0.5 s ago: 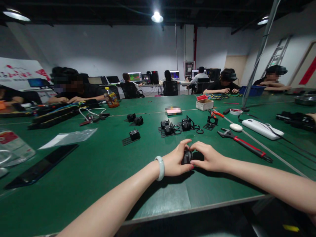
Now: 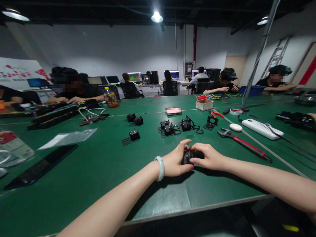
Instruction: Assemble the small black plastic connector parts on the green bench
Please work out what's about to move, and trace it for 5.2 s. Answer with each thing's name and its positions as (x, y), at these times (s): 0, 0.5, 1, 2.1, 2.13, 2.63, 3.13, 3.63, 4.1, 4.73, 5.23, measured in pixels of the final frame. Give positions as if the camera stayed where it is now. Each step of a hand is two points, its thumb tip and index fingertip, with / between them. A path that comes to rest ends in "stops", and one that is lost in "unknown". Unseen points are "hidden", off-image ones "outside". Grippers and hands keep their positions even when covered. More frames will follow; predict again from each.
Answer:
black plastic connector: (187, 158) (187, 158) (187, 157) (187, 158) (187, 158) (188, 157) (180, 146) (179, 146) (180, 151) (177, 152) (178, 155)
red-handled adjustable wrench: (241, 142) (241, 142) (241, 142) (241, 142) (241, 142) (241, 142) (240, 138) (241, 138) (233, 125) (210, 150) (209, 151)
right hand: (193, 162)/(191, 155) (192, 160)/(191, 156) (192, 160)/(192, 158) (191, 156)/(192, 158) (191, 156)/(192, 158) (193, 151)/(193, 154) (228, 135)/(233, 136) (233, 138)/(236, 140) (227, 127)/(224, 127) (204, 156)/(207, 153) (200, 162)/(206, 154)

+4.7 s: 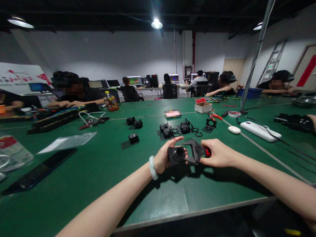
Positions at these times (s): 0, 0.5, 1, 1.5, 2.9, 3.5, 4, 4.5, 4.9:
black plastic connector: (176, 155) (177, 158) (176, 160) (176, 160) (178, 170) (180, 172) (179, 171) (180, 171) (181, 153)
red-handled adjustable wrench: (207, 153) (206, 154) (206, 154) (205, 154) (204, 163) (205, 163) (206, 163) (208, 162) (223, 135)
left hand: (175, 140)/(184, 138) (176, 143)/(185, 138) (175, 143)/(186, 139) (174, 141)/(185, 138) (179, 161)/(189, 141) (179, 161)/(185, 138) (177, 160)/(185, 138) (180, 164)/(186, 138) (189, 157)/(185, 135)
right hand: (203, 159)/(206, 156) (199, 165)/(204, 157) (199, 165)/(206, 156) (198, 166)/(199, 154) (201, 174)/(198, 158) (202, 174)/(200, 157) (202, 174)/(200, 158) (203, 173)/(200, 157) (215, 143)/(216, 135)

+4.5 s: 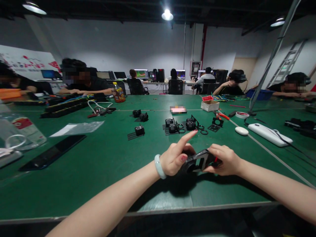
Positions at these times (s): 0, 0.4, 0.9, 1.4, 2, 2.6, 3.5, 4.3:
black plastic connector: (188, 165) (188, 148) (187, 147) (184, 146) (181, 150) (181, 149) (179, 148) (145, 134)
red-handled adjustable wrench: (215, 159) (232, 134) (238, 138) (242, 141) (244, 144) stops
left hand: (190, 158)/(195, 133) (196, 152)/(193, 131) (195, 148)/(188, 131) (193, 148)/(186, 132) (180, 156)/(180, 148) (182, 154)/(180, 149) (183, 159)/(180, 145) (150, 140)/(145, 133)
right hand: (208, 170)/(206, 153) (222, 141)/(223, 133) unknown

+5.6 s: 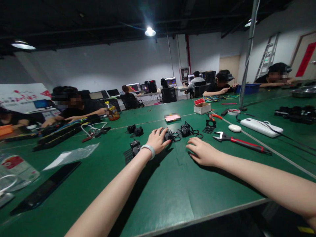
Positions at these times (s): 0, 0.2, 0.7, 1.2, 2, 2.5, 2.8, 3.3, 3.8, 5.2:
black plastic connector: (168, 136) (170, 135) (171, 136) (171, 145) (173, 150) (172, 151) (172, 151) (175, 151) (177, 151) (178, 161)
black plastic ring nut: (177, 139) (177, 139) (177, 139) (177, 139) (177, 139) (178, 138) (183, 138) hidden hidden (189, 152)
left hand: (171, 140)/(169, 129) (175, 138)/(175, 131) (175, 140)/(176, 136) (175, 150)/(176, 142) (176, 148)/(177, 144) (172, 149)/(174, 148) (172, 149)/(172, 149) (177, 154)/(175, 153) (178, 154)/(174, 150) (178, 167)/(180, 156)
right hand: (192, 155)/(188, 150) (192, 155)/(188, 150) (191, 153)/(189, 150) (190, 154)/(186, 151) (191, 149)/(189, 146) (180, 139)/(180, 140) (185, 143)/(184, 141) (190, 152)/(182, 145) (188, 154)/(181, 152) (188, 158)/(184, 152)

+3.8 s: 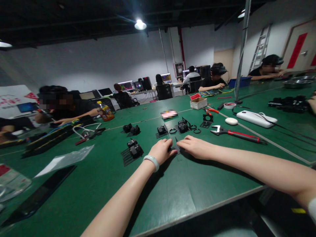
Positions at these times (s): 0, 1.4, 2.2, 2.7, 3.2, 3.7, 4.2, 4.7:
black plastic connector: (174, 147) (176, 157) (176, 158) (177, 157) (177, 158) (177, 157) (178, 156) (181, 157)
left hand: (176, 151)/(171, 147) (177, 164)/(178, 152) (176, 165)/(179, 153) (175, 164)/(179, 151) (177, 164)/(179, 151) (179, 163)/(181, 150) (181, 161)/(181, 147) (191, 169)/(183, 141)
right hand: (186, 150)/(179, 148) (186, 154)/(182, 148) (188, 160)/(183, 151) (191, 149)/(188, 153) (189, 165)/(184, 152) (188, 162)/(183, 153) (188, 160)/(184, 153) (188, 159)/(183, 154)

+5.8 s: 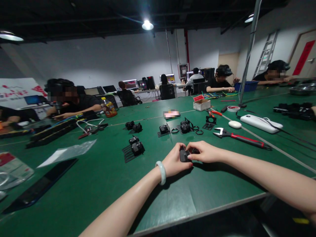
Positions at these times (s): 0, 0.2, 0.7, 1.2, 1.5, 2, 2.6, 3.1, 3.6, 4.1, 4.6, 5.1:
right hand: (191, 158)/(188, 154) (195, 155)/(190, 150) (198, 158)/(191, 150) (191, 162)/(186, 149) stops

